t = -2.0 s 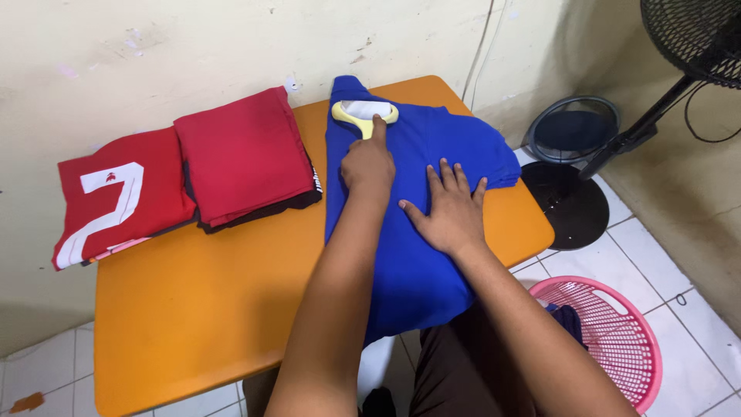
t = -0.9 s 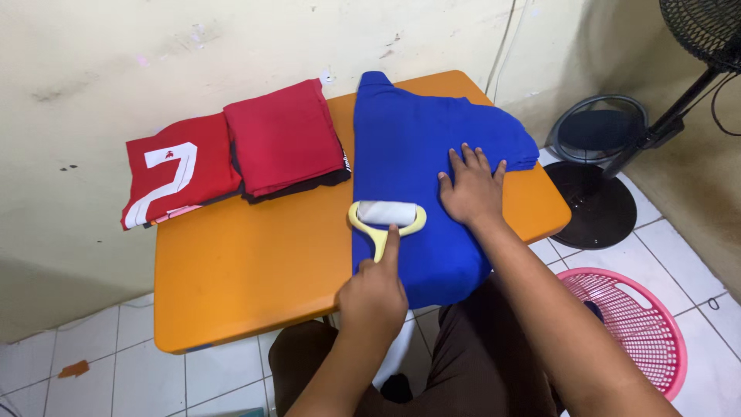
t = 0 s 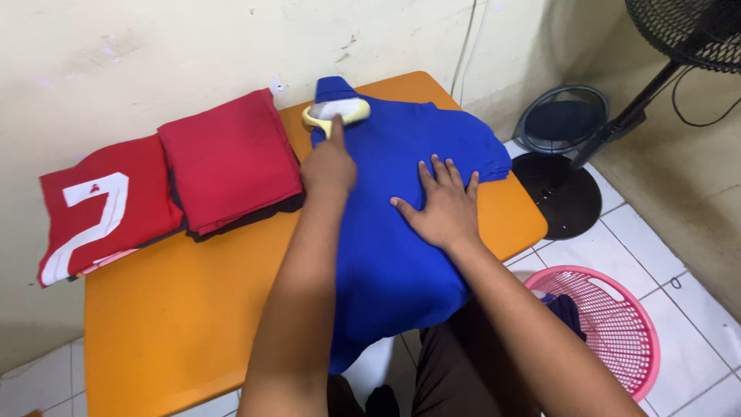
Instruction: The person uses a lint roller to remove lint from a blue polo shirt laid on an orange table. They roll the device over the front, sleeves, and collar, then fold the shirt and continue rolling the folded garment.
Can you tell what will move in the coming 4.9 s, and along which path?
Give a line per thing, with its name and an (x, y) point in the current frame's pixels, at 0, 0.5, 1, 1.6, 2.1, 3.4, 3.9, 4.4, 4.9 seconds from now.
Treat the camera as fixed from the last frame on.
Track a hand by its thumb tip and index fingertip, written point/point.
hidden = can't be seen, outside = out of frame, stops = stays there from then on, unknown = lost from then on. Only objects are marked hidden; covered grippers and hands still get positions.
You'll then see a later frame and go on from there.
yellow lint roller: (336, 116) (337, 138) (347, 259) (365, 206) (375, 123) (360, 164) (356, 107) (362, 130) (372, 200)
left hand: (336, 155)/(334, 114) (351, 173)/(343, 130) (357, 328)/(351, 264) (379, 253)/(379, 206) (386, 158)/(386, 118) (371, 206)/(367, 164) (366, 144)/(364, 105) (379, 170)/(367, 126) (382, 242)/(363, 203)
right hand: (393, 203)/(425, 162) (394, 203)/(423, 163) (407, 195)/(421, 162) (420, 192)/(422, 166) (418, 195)/(422, 170) (431, 188)/(425, 166) (410, 195)/(424, 169) (420, 183)/(423, 169) (423, 200)/(416, 182)

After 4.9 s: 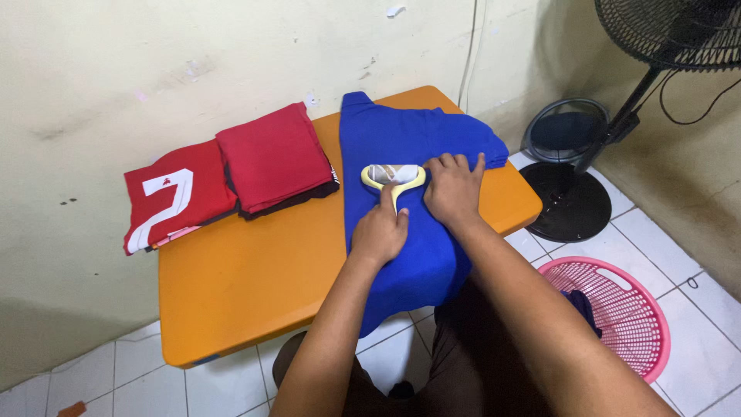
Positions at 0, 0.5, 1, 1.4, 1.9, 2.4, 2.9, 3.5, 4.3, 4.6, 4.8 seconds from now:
yellow lint roller: (393, 181) (401, 171) (405, 147) (408, 125) (434, 139) (465, 132) (431, 123) (430, 117) (419, 186) (415, 175) (409, 159)
left hand: (401, 214)/(385, 184) (372, 200)/(380, 182) (365, 200)/(367, 185) (364, 199)/(366, 184) (367, 199)/(365, 185) (369, 200)/(367, 185) (368, 198)/(366, 182) (367, 198)/(368, 178) (372, 199)/(380, 184) (374, 187)/(381, 181) (368, 175)/(373, 174)
right hand: (434, 180)/(428, 166) (397, 214)/(400, 169) (408, 173)/(412, 152) (408, 142)/(415, 128) (430, 158)/(445, 139) (462, 154)/(477, 138) (429, 144)/(441, 131) (433, 141)/(440, 118) (419, 211)/(432, 194) (416, 200)/(426, 179) (413, 188)/(419, 166)

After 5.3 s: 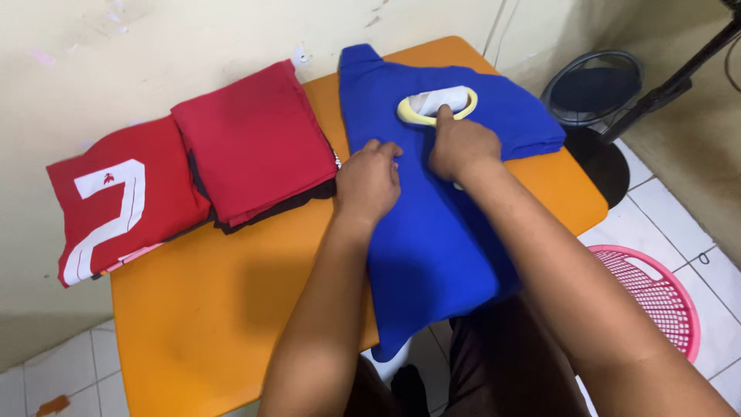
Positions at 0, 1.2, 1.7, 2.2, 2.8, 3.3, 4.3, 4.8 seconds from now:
yellow lint roller: (438, 108) (456, 176) (446, 145) (474, 219) (492, 265) (443, 188) (473, 274) (474, 287)
left hand: (393, 163)/(397, 152) (402, 176)/(412, 156) (405, 175)/(394, 142) (405, 170)/(397, 141) (402, 243)/(397, 206) (385, 234)/(388, 214) (377, 225)/(375, 216) (381, 234)/(378, 228)
right hand: (445, 150)/(451, 121) (461, 222)/(472, 196) (454, 189)/(461, 156) (483, 272)/(491, 239) (492, 319)/(508, 291) (446, 227)/(456, 200) (479, 343)/(494, 306) (474, 347)/(487, 305)

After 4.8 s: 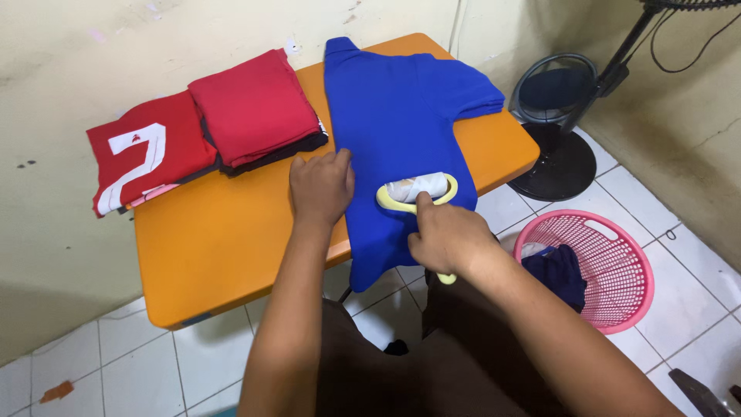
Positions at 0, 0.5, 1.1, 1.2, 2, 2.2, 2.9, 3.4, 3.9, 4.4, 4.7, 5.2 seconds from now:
yellow lint roller: (418, 195) (391, 168) (375, 144) (375, 134) (372, 165) (373, 206) (374, 152) (380, 173) (385, 201) (386, 133) (387, 130) (385, 206)
left hand: (347, 162)/(346, 158) (408, 224)/(385, 185) (396, 183)/(373, 142) (398, 173)/(374, 131) (387, 215)/(368, 171) (386, 266)/(370, 218) (386, 212)/(373, 157) (403, 234)/(378, 176) (403, 273)/(383, 213) (398, 189)/(383, 133) (399, 186)/(382, 130) (397, 286)/(381, 223)
right hand: (418, 239)/(431, 212) (380, 189)/(385, 182) (422, 148)/(409, 123) (422, 151)/(417, 124) (421, 147)/(414, 122) (417, 149)/(415, 121) (416, 151)/(416, 125) (418, 147)/(417, 125) (420, 146)/(416, 125) (429, 143)/(422, 124) (429, 144)/(423, 123) (438, 146)/(417, 128)

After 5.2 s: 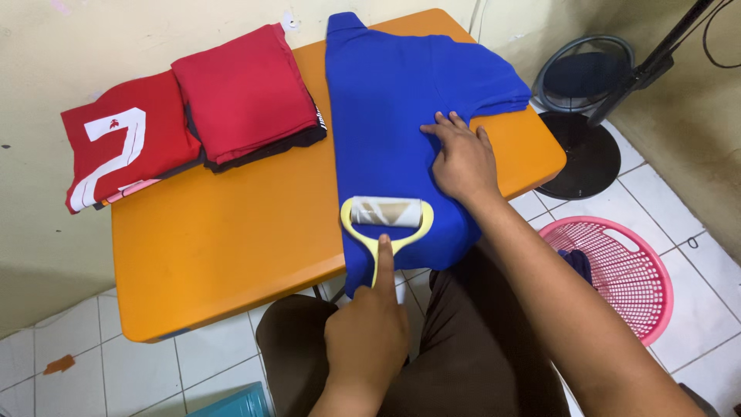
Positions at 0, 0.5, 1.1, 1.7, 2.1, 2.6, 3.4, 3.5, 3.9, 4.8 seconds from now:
yellow lint roller: (386, 220) (379, 242) (391, 117) (393, 59) (394, 55) (397, 124) (403, 162) (406, 140) (408, 110) (405, 137)
left hand: (394, 309)/(380, 239) (379, 333)/(371, 253) (398, 173)/(387, 114) (406, 101)/(391, 53) (406, 104)/(391, 50) (407, 183)/(391, 123) (404, 230)/(393, 164) (409, 203)/(397, 140) (412, 165)/(401, 108) (411, 198)/(399, 135)
right hand: (448, 150)/(426, 129) (443, 148)/(423, 129) (440, 151)/(443, 110) (438, 153)/(428, 127) (438, 152)/(429, 127) (442, 153)/(448, 116) (441, 141)/(443, 116) (443, 133)/(442, 115) (435, 138)/(448, 108) (451, 126)/(447, 113)

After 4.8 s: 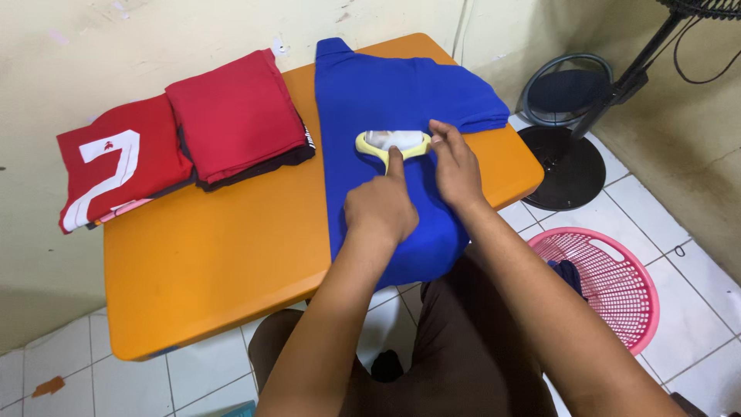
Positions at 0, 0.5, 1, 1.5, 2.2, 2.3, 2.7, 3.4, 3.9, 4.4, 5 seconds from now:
yellow lint roller: (393, 147) (379, 165) (381, 106) (384, 84) (385, 154) (384, 175) (385, 184) (392, 90) (391, 92) (386, 128) (381, 146)
left hand: (399, 206)/(387, 146) (380, 222)/(373, 163) (391, 158)/(376, 105) (394, 135)/(380, 81) (393, 215)/(378, 153) (399, 240)/(378, 176) (395, 255)/(377, 187) (401, 145)/(385, 88) (407, 148)/(387, 91) (395, 177)/(379, 125) (392, 202)/(376, 145)
right hand: (437, 137)/(434, 124) (439, 139)/(433, 128) (419, 159)/(430, 128) (426, 162)/(431, 132) (436, 141)/(437, 129) (437, 141)/(437, 129) (440, 140)/(436, 129) (424, 162)/(431, 126) (414, 166)/(423, 132) (416, 165)/(425, 135) (422, 162)/(426, 134)

